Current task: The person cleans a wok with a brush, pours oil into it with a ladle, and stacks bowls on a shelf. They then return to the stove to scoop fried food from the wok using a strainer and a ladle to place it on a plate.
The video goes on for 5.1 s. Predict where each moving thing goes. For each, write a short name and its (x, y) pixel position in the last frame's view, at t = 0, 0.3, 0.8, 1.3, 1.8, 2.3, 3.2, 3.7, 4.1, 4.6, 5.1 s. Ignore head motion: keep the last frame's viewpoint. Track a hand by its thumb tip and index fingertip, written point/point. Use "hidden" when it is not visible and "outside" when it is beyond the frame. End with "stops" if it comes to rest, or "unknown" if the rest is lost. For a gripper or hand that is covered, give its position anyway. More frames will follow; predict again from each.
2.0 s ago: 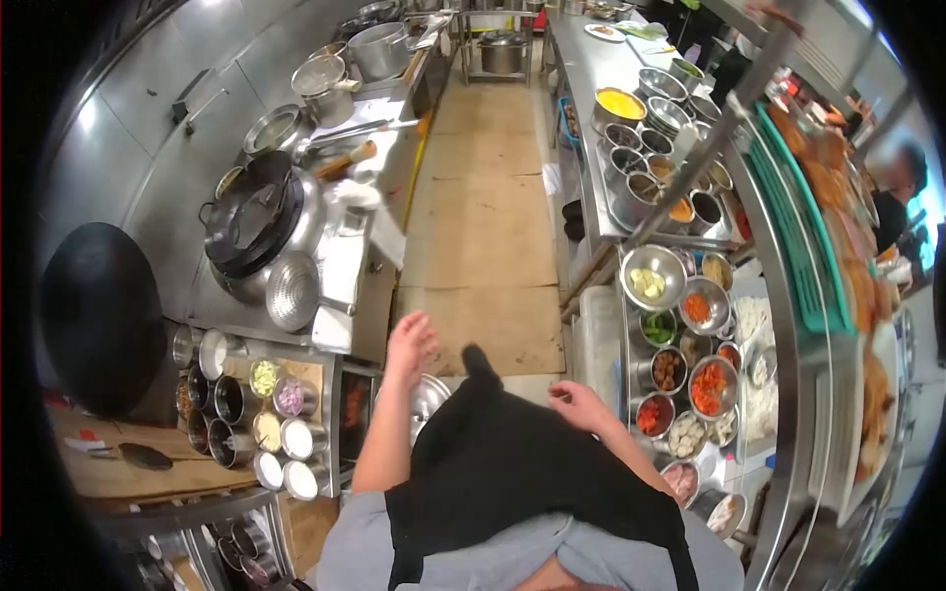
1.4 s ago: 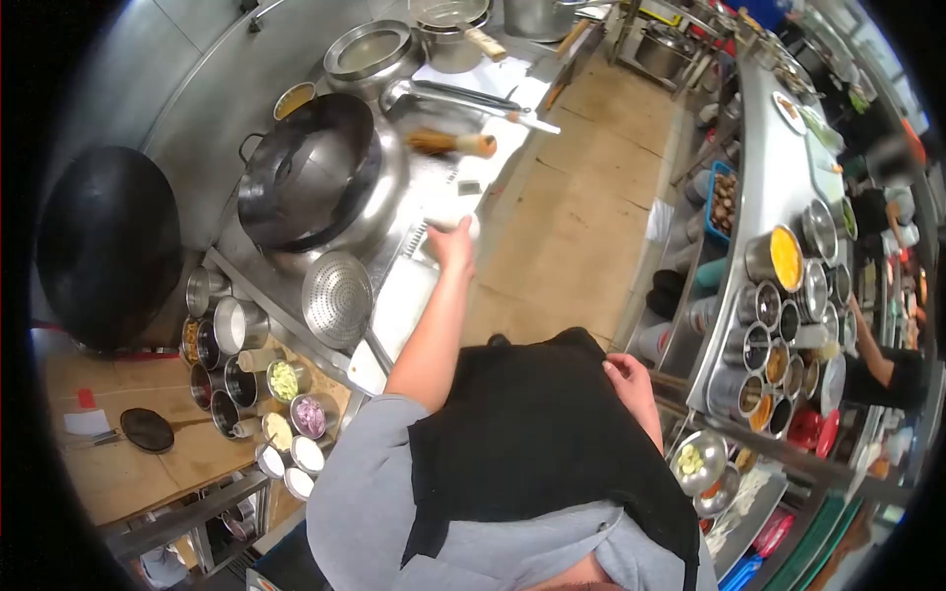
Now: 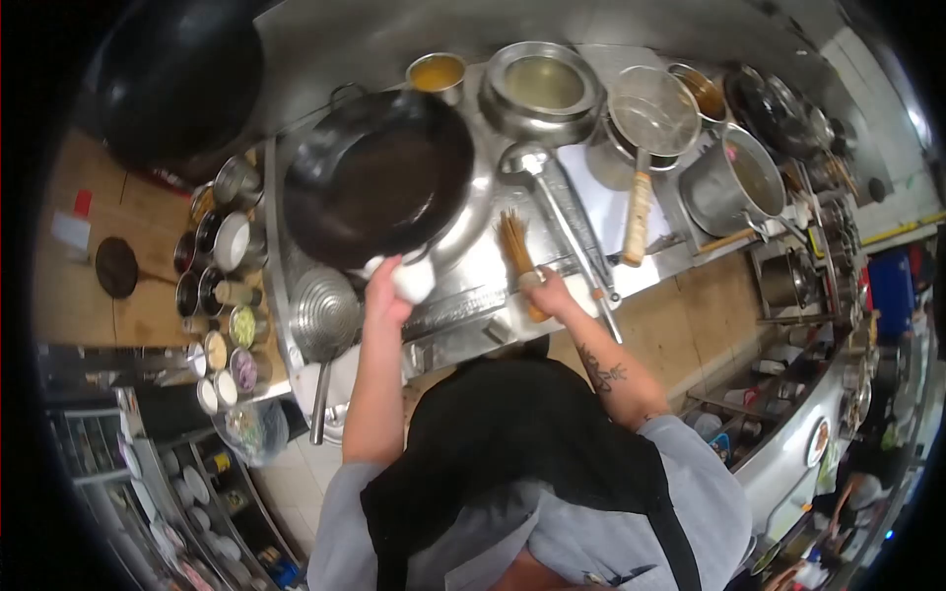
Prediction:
black wok with loop handles: (378, 177) (379, 189) (365, 214) (366, 195) (364, 188) (371, 222) (376, 182) (377, 183) (378, 183) (378, 184) (378, 176)
small white cloth: (409, 279) (412, 293) (402, 335) (380, 327) (359, 334) (351, 363) (367, 289) (369, 287) (373, 287) (375, 292) (378, 298)
bamboo wok brush: (522, 264) (542, 255) (443, 235) (415, 258) (394, 266) (368, 186) (344, 240) (374, 167) (417, 75) (409, 93) (431, 161)
left hand: (398, 254)/(407, 250) (391, 274)/(398, 266) (376, 317)/(372, 311) (356, 319)/(339, 297) (340, 323)/(325, 288) (349, 335)/(349, 328) (384, 266)/(384, 262) stops
right hand: (528, 288)/(537, 269) (549, 308)/(554, 265) (484, 288)/(468, 239) (443, 278)/(436, 261) (419, 285)/(416, 266) (392, 222)/(402, 182) (358, 239)/(353, 227) (373, 175)/(380, 171) (415, 96)/(426, 94) (419, 119)/(430, 116) (429, 169)/(426, 165)

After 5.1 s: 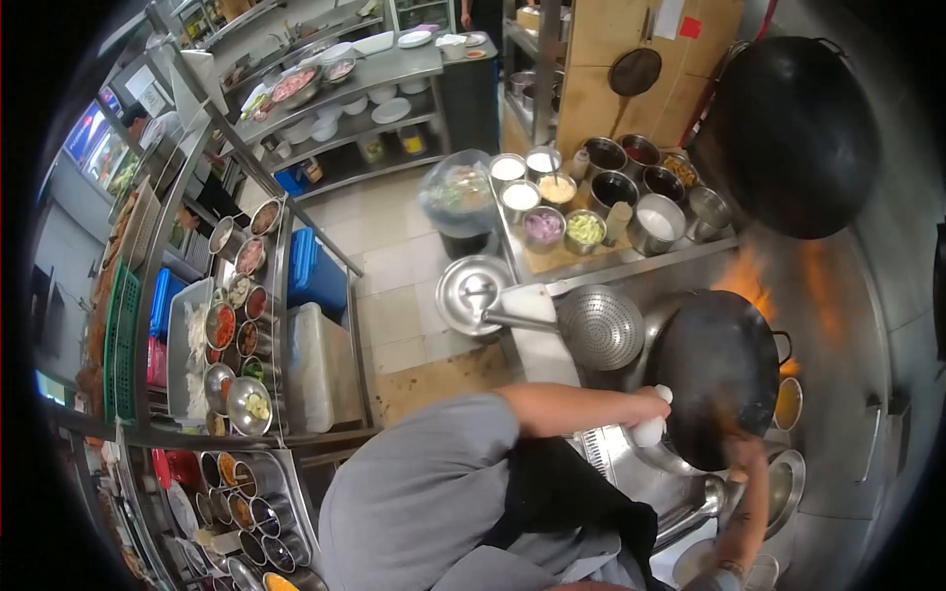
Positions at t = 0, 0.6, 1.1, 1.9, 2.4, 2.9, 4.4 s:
small white cloth: (650, 424) (651, 426) (639, 425) (639, 430) (642, 430) (641, 429) (591, 455)
bamboo wok brush: (730, 433) (711, 437) (694, 389) (755, 419) (812, 403) (735, 414) (634, 522)
long steel ladle: (683, 520) (683, 520) (683, 520) (683, 520) (683, 520) (683, 520) (675, 553)
left hand: (664, 414)/(661, 411) (664, 416)/(660, 412) (666, 416)/(665, 415) (662, 416)/(664, 414) (667, 412)/(669, 410) (666, 413)/(669, 412) (585, 463)/(608, 436)
right hand: (726, 435)/(728, 429) (712, 441)/(710, 431) (699, 397)/(692, 394) (736, 440)/(740, 441) (794, 409)/(797, 415) (729, 422)/(731, 426) (622, 559)/(641, 560)

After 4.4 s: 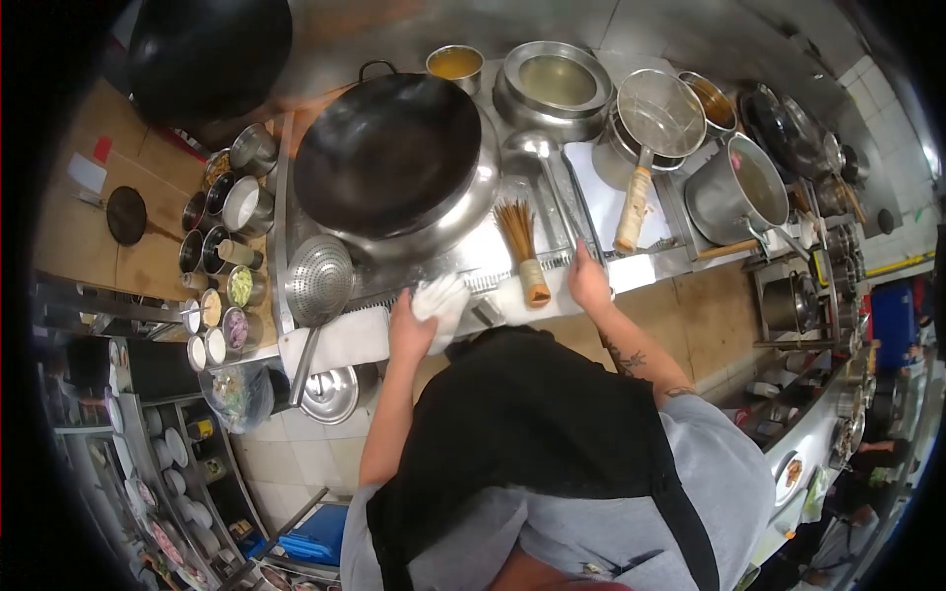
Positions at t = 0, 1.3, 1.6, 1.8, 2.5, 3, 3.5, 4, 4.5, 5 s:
long steel ladle: (562, 210) (703, 199) (680, 181) (684, 175) (674, 110) (440, 127) (436, 187) (666, 179) (670, 163) (680, 150)
mesh strainer with wooden handle: (655, 134) (484, 113) (372, 156) (359, 170) (376, 168) stops
left hand: (433, 318)/(406, 291) (435, 277)/(439, 264) (360, 297)/(364, 295) (344, 292)/(350, 293) (303, 299)/(331, 294) (375, 339)/(387, 331) (421, 352)/(420, 342) (455, 334)/(448, 320) stops
right hand: (575, 266)/(582, 242) (696, 235)/(695, 223) (679, 196)/(673, 199) (681, 165)/(682, 167) (693, 95)/(667, 97) (509, 94)/(479, 104) (465, 213)/(461, 185) (668, 207)/(666, 200) (668, 160)/(674, 161) (696, 142)/(704, 147)

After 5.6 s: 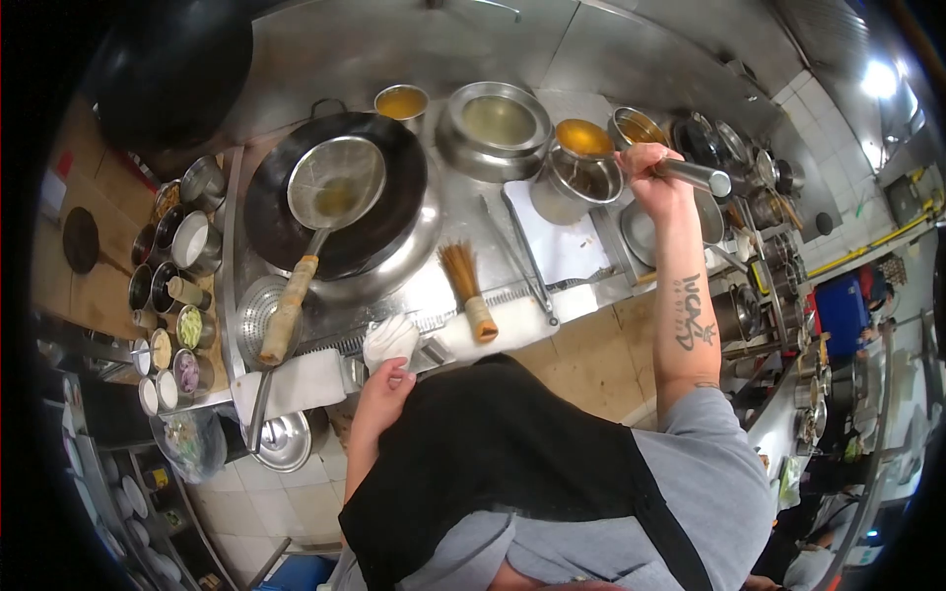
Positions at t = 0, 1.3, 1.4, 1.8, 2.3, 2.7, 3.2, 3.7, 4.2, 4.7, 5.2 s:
long steel ladle: (637, 160) (425, 212) (457, 192) (620, 211) (619, 197) (637, 193) (652, 171) (572, 142) (399, 213) (550, 190) (613, 209)
left hand: (411, 378)/(404, 363) (409, 372)/(406, 358) (420, 367)/(417, 352) (443, 360)/(442, 341) (469, 371)/(462, 351) (483, 374)/(474, 356) (439, 400)/(431, 381) (394, 419)/(388, 401) (373, 431)/(366, 414) (402, 407)/(396, 388) (415, 410)/(409, 389)
right hand: (646, 143)/(621, 146) (441, 243)/(436, 211) (470, 241)/(478, 212) (622, 237)/(617, 233) (615, 195)/(622, 197) (646, 182)/(624, 185) (664, 157)/(644, 160) (595, 118)/(561, 119) (402, 225)/(406, 230) (556, 213)/(555, 213) (610, 218)/(609, 221)

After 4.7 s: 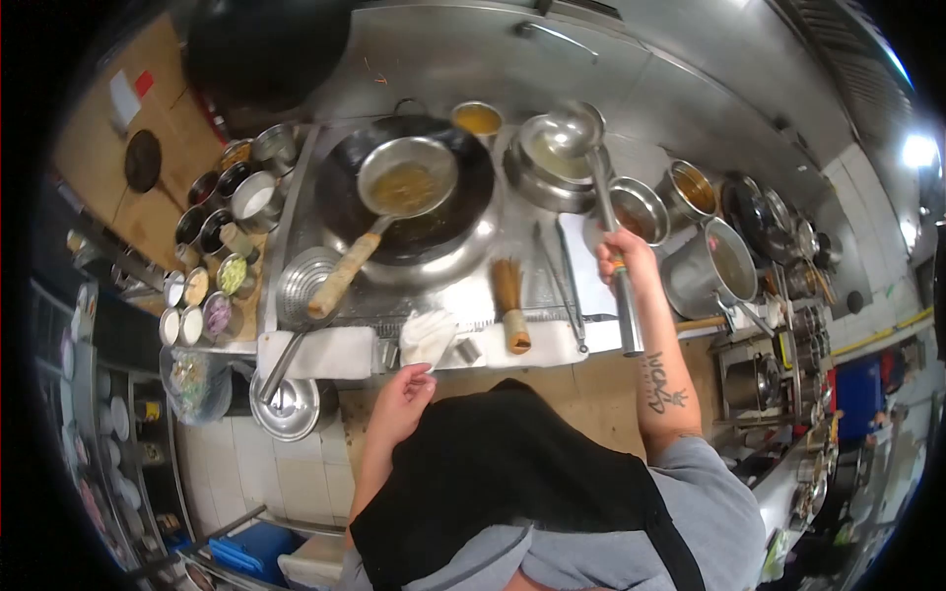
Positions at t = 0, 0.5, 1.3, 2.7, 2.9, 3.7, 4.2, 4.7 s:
long steel ladle: (606, 214) (657, 248) (668, 234) (532, 176) (477, 214) (660, 250) (648, 237) (660, 233)
left hand: (432, 386)/(430, 368) (444, 390)/(442, 371) (429, 392)/(426, 374) (387, 406)/(385, 387) (388, 410)/(385, 393) (362, 370)/(344, 345) (357, 376)/(353, 369) (367, 484)/(369, 489)
right hand: (608, 235)/(607, 236) (653, 256)/(651, 258) (684, 223)/(679, 226) (541, 160)/(542, 165) (471, 222)/(467, 219) (655, 273)/(655, 270) (642, 233)/(643, 234) (675, 225)/(673, 228)

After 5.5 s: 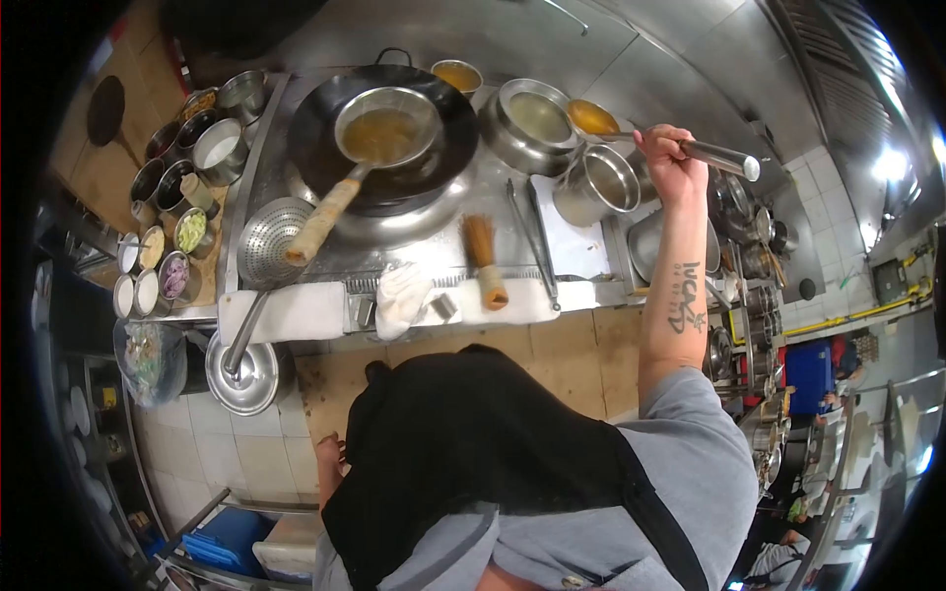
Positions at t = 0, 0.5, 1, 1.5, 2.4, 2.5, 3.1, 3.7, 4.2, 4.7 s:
long steel ladle: (655, 140) (515, 119) (487, 176) (524, 268) (520, 258) stops
white plate with food pieces: hidden hidden (717, 487) (717, 487) (730, 495) (728, 495) (714, 497) (702, 430) (597, 296) (441, 215)
left hand: (334, 432)/(338, 434) (319, 435)/(324, 435) (318, 434)/(324, 435) (319, 417)/(322, 420) (564, 379)/(553, 383) (573, 383)/(562, 386) (557, 384)/(546, 389) (324, 304)/(356, 315) (295, 209)/(342, 212) (331, 266)/(334, 262)
right hand: (679, 129)/(641, 126) (535, 106)/(500, 108) (488, 217)/(493, 195) (514, 285)/(524, 267) (706, 503)/(701, 504) (704, 504)/(700, 504) (695, 512)/(690, 519) (682, 469)/(684, 464) (625, 330)/(623, 319) (560, 202)/(549, 198)

